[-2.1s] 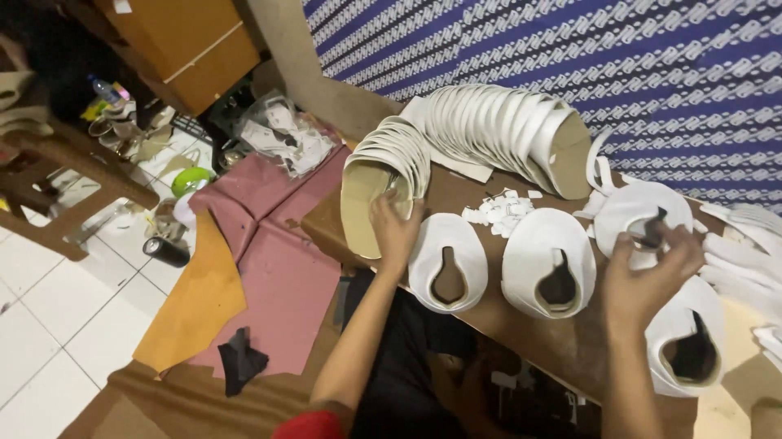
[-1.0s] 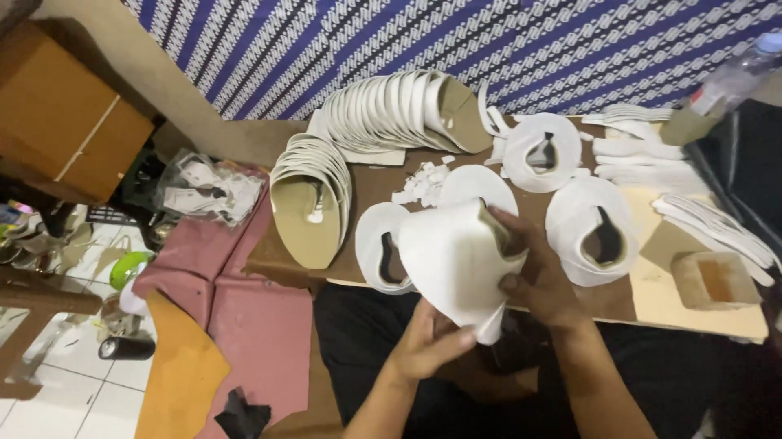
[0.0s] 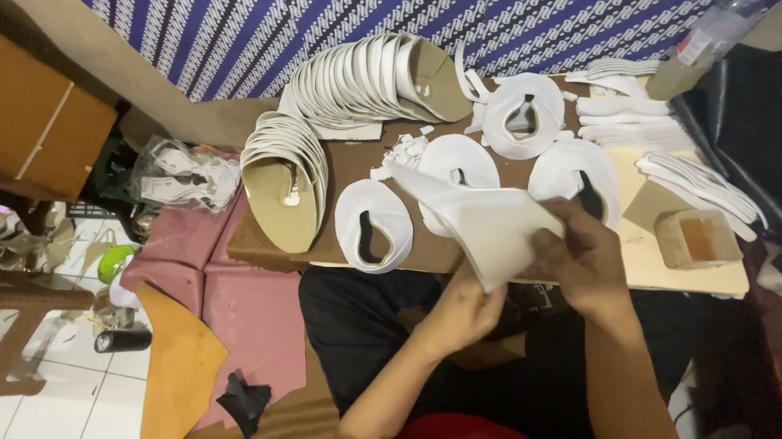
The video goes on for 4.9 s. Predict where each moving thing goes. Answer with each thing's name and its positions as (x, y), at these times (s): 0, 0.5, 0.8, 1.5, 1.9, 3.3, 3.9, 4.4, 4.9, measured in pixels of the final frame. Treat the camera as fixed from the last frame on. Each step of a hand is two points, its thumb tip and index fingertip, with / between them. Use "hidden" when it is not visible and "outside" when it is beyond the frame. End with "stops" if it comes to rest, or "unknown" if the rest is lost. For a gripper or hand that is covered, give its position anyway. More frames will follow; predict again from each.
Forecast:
white shoe upper: (489, 228) (455, 177) (443, 181) (451, 177) stops
white shoe upper: (281, 202) (281, 202) (281, 202) (233, 184) (362, 207) (420, 249) (515, 77) (514, 111) (514, 111)
white shoe upper: hidden hidden hidden hidden (277, 194) (277, 194) (277, 194) (261, 197) (229, 193)
left hand: (510, 275)/(523, 262) (430, 243)/(442, 237) (423, 252)/(437, 248) (244, 202)/(237, 194) (416, 241)/(386, 216) (395, 243)/(411, 221) (380, 260)/(407, 247) (280, 174)/(274, 179) (202, 204)/(222, 205)
right hand: (540, 231)/(534, 210) (460, 224)/(459, 213) (441, 228)/(442, 216) (427, 232)/(424, 220) (415, 202)/(392, 211) (442, 284)/(455, 247) (491, 122)/(499, 117) (486, 128)/(492, 134) (466, 210)/(457, 204)

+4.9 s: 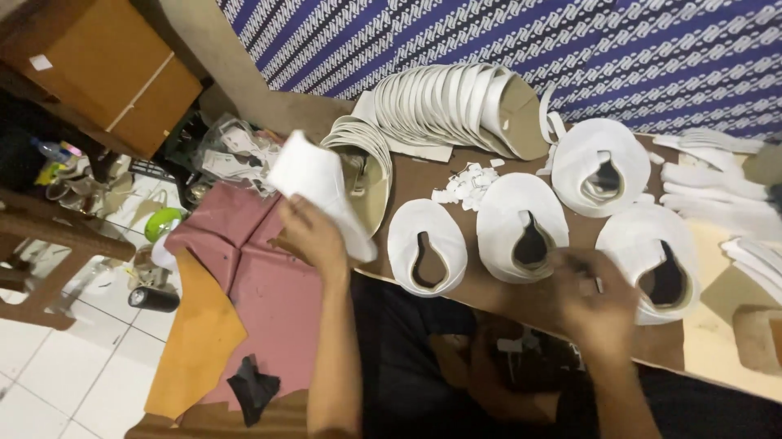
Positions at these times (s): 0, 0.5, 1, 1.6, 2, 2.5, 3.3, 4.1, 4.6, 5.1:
white shoe upper: (318, 191) (572, 247) (558, 281) (540, 322) (619, 372) (655, 298) (656, 255) (648, 267) stops
white shoe upper: hidden (358, 192) (358, 192) (358, 192) (358, 192) (358, 192) (358, 192) (342, 193) (335, 189) (424, 244)
left hand: (294, 198)/(310, 203) (482, 283)/(516, 264) (574, 351)/(608, 298) (487, 309)/(537, 286) (592, 359)/(597, 339) (649, 279)/(622, 269) (655, 289)/(648, 259) (376, 194)/(364, 177) (309, 207)/(313, 191) (352, 248)/(395, 211)
right hand: (565, 267)/(556, 257) (634, 272)/(644, 255) (613, 263)/(582, 253) (604, 303)/(585, 279) (704, 371)/(695, 344) (761, 294)/(754, 287) (711, 271)/(722, 262) (450, 247)/(445, 242) (357, 205)/(372, 190) (452, 272)/(455, 227)

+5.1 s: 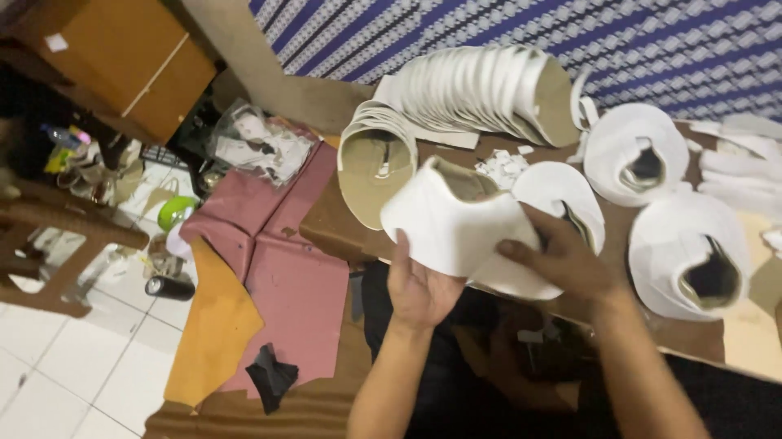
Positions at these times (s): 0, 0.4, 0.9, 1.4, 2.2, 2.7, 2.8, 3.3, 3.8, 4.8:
white shoe upper: (464, 228) (537, 241) (556, 238) (557, 277) (547, 213) stops
white shoe upper: (373, 174) (373, 174) (373, 174) (373, 174) (373, 174) (369, 175) (367, 170) (416, 170) (507, 180) (716, 258)
left hand: (398, 231)/(441, 192) (504, 240)/(542, 208) (563, 253)/(597, 215) (549, 284)/(533, 245) (549, 212)/(549, 199) (419, 139)/(376, 138) (402, 142)/(394, 145) (443, 198)/(414, 194) (446, 181)/(472, 163) (675, 229)/(662, 229)
right hand: (499, 256)/(499, 210) (601, 235)/(588, 195) (659, 241)/(633, 217) (642, 299)/(643, 263) (595, 225)/(603, 204) (552, 211)/(562, 193) (535, 212)/(539, 195) (481, 208)/(445, 216) (560, 174)/(534, 170) outside

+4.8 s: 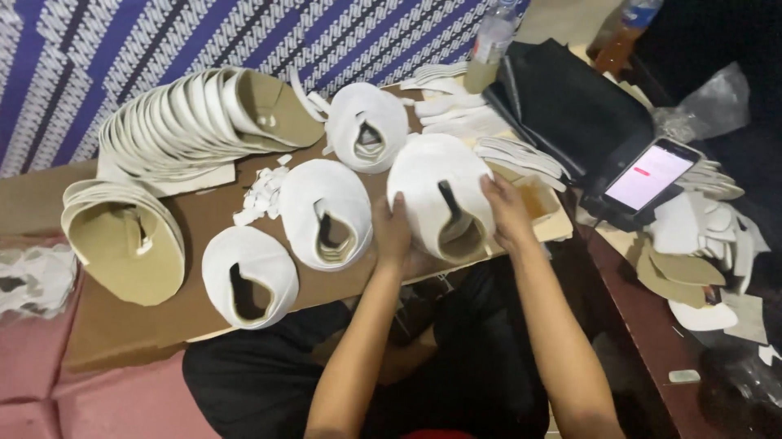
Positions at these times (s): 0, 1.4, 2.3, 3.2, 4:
white shoe upper: (441, 195) (419, 196) stops
white shoe upper: (125, 250) (102, 261) (199, 253) (274, 269) (370, 168)
left hand: (398, 190)/(397, 192) (158, 241)/(131, 239) (172, 312)/(148, 283) (171, 292)/(218, 247) (335, 172)/(327, 167)
right hand: (485, 176)/(489, 172) (252, 244)/(254, 239) (251, 204)/(233, 221) (285, 207)/(282, 220) (396, 154)/(402, 148)

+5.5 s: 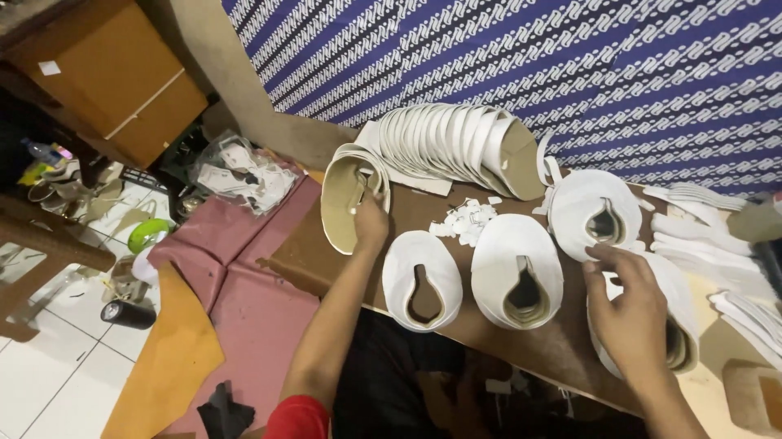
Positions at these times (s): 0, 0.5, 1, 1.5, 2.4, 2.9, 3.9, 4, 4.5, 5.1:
white shoe upper: (348, 201) (425, 208) (555, 269) (556, 343) (601, 204) (595, 206) (587, 206) stops
white shoe upper: hidden hidden (359, 199) (359, 199) (359, 199) (359, 199) (346, 197) (346, 197) (331, 180) (540, 308)
white shoe upper: hidden hidden hidden hidden hidden hidden hidden hidden (340, 153) (559, 292)
left hand: (376, 201)/(373, 190) (409, 242)/(390, 232) (462, 264)/(477, 246) (485, 309)/(510, 308) (575, 196)/(553, 195) (590, 188)/(585, 192) (385, 195)/(377, 189) (385, 183)/(363, 181) (355, 182)/(353, 169) (535, 301)/(559, 263)
right hand: (593, 267)/(590, 255) (474, 302)/(450, 303) (609, 276)/(592, 254) (589, 324)/(565, 294) (637, 204)/(646, 204) (616, 207)/(621, 196) (403, 333)/(406, 297) (402, 330)/(407, 300) (431, 316)/(435, 290) (604, 308)/(607, 279)

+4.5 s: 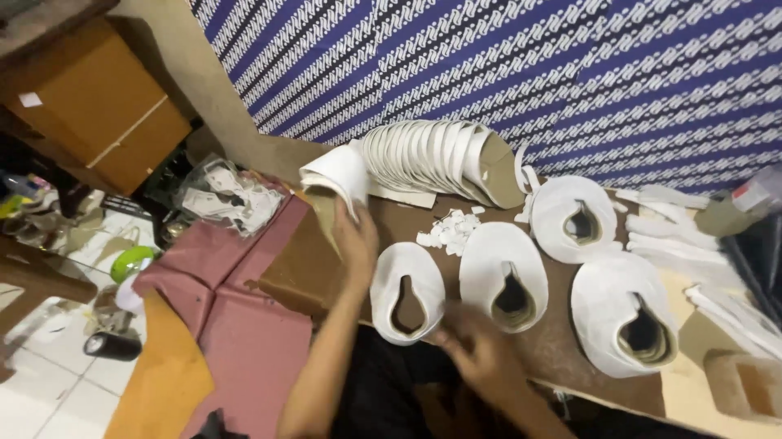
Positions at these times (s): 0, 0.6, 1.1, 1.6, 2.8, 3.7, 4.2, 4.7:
white shoe upper: (330, 201) (558, 326) (572, 307) (557, 310) (515, 267) (413, 300) (404, 293) (415, 282)
white shoe upper: (338, 174) (538, 286) (554, 272) (576, 259) (636, 315) stops
left hand: (355, 202)/(352, 189) (548, 315)/(567, 275) (564, 303)/(580, 269) (526, 290)/(564, 270) (476, 264)/(490, 233) (372, 300)/(371, 296) (372, 293)/(363, 289) (408, 274)/(416, 266)
right hand: (439, 334)/(441, 307) (614, 319)/(615, 289) (631, 314)/(645, 276) (659, 276)/(665, 253) (640, 368)/(650, 352) (450, 296)/(449, 291) (409, 315)/(429, 286) (472, 156)/(496, 158)

